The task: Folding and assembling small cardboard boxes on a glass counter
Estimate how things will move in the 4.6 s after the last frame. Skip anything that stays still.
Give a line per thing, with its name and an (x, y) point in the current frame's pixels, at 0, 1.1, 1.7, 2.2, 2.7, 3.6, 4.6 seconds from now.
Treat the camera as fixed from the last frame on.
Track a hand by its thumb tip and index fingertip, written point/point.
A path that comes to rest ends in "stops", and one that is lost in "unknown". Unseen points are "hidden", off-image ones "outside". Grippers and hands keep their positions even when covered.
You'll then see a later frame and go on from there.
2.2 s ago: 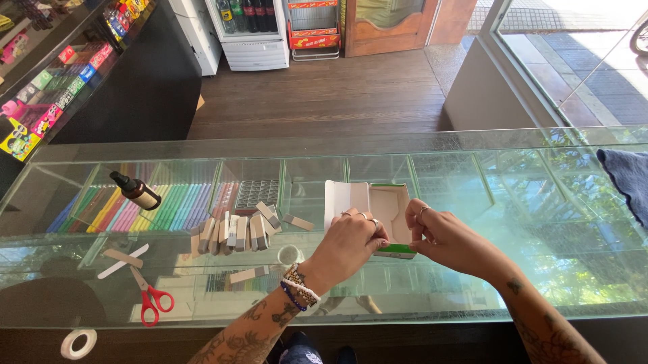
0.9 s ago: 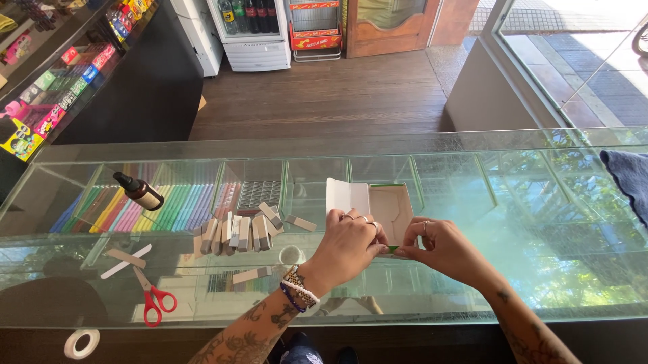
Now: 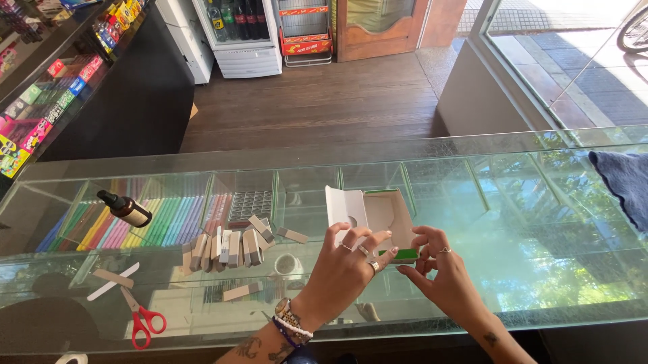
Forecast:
white and green cardboard box: (379, 224) (388, 223) (387, 223) (396, 224) (403, 239) (398, 276) (378, 259)
left hand: (376, 258)/(391, 252) (371, 245)/(372, 254) (360, 246)/(366, 261) (362, 250)/(373, 251) (309, 229)/(296, 197) (386, 298)/(391, 253) (357, 263)/(371, 259)
right hand: (404, 269)/(412, 234) (396, 267)/(406, 265) (400, 266)/(407, 269) (384, 284)/(395, 264) (475, 233)/(470, 213) (401, 254)/(405, 229) (408, 268)/(413, 253)

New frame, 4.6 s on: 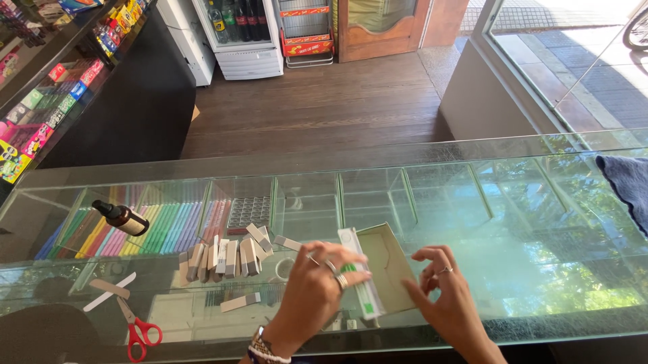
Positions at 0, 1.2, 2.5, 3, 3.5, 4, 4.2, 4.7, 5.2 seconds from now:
white and green cardboard box: (378, 271) (357, 270) (355, 267) (354, 270) (355, 271) (353, 274) (353, 277) (351, 279) (348, 268)
left hand: (355, 275)/(370, 272) (332, 265)/(339, 241) (334, 256)/(334, 251) (338, 266)/(339, 245) (338, 263)/(343, 244) (336, 261)/(341, 246) (336, 264)/(336, 233) (340, 259)/(346, 238) (227, 277)/(189, 229)
right hand: (408, 279)/(413, 263) (385, 257)/(378, 234) (390, 245)/(388, 244) (385, 250)/(386, 250) (382, 256)/(379, 249) (384, 256)/(385, 239) (382, 260)/(378, 251) (366, 256)/(378, 260) (388, 258)/(398, 191)

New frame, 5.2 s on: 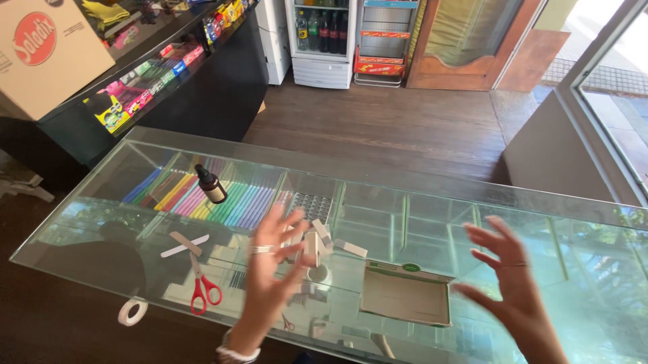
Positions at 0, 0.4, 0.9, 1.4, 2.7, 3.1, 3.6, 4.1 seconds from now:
white and green cardboard box: (406, 293) (406, 293) (406, 293) (406, 293) (406, 293) (403, 286) (404, 275) (409, 275)
white tape roll: (133, 311) (133, 311) (118, 316) (113, 337) hidden hidden hidden hidden
red-handled scissors: (200, 280) (200, 280) (200, 280) (233, 280) stops
left hand: (310, 259)/(281, 207) (54, 285)/(18, 268) (123, 312)/(103, 300) (114, 325)/(111, 317) (331, 301)/(315, 285) (363, 277)/(348, 274) (365, 267)/(350, 255) (369, 260)/(359, 252)
right hand: (458, 286)/(483, 223) (412, 272)/(455, 218) (175, 333)/(176, 312) (236, 296)/(239, 280) (359, 310)/(363, 304) (394, 281)/(395, 256) (396, 276)/(391, 257) (393, 288)/(393, 257)

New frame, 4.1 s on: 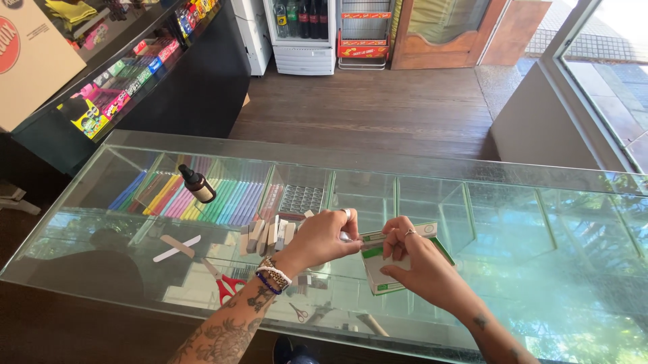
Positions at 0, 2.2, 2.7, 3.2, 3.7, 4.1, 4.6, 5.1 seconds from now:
white and green cardboard box: (402, 259) (417, 267) (417, 267) (417, 267) (407, 272) (406, 271) stops

